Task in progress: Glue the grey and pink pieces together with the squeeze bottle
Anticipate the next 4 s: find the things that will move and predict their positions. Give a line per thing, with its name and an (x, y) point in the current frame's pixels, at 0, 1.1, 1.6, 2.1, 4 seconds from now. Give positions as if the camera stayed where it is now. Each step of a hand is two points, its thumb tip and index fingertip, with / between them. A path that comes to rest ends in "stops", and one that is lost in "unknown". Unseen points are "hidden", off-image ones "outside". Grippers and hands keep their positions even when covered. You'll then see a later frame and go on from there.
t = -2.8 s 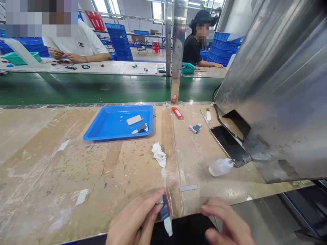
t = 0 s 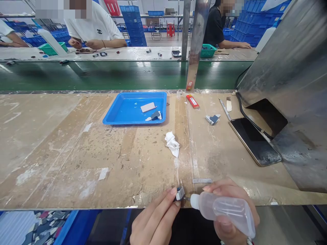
translucent squeeze bottle: (225, 211) (238, 208) (234, 205) (234, 208) (239, 173)
grey and pink piece assembly: (179, 194) (180, 189) (178, 186) (176, 185) (173, 236)
left hand: (171, 211)/(179, 203) (175, 198)/(180, 194) (172, 190)/(176, 194) (170, 187)/(175, 193) outside/(170, 227)
right hand: (222, 212)/(214, 197) (229, 204)/(224, 191) (218, 208)/(217, 188) (214, 219)/(213, 191) outside/(187, 217)

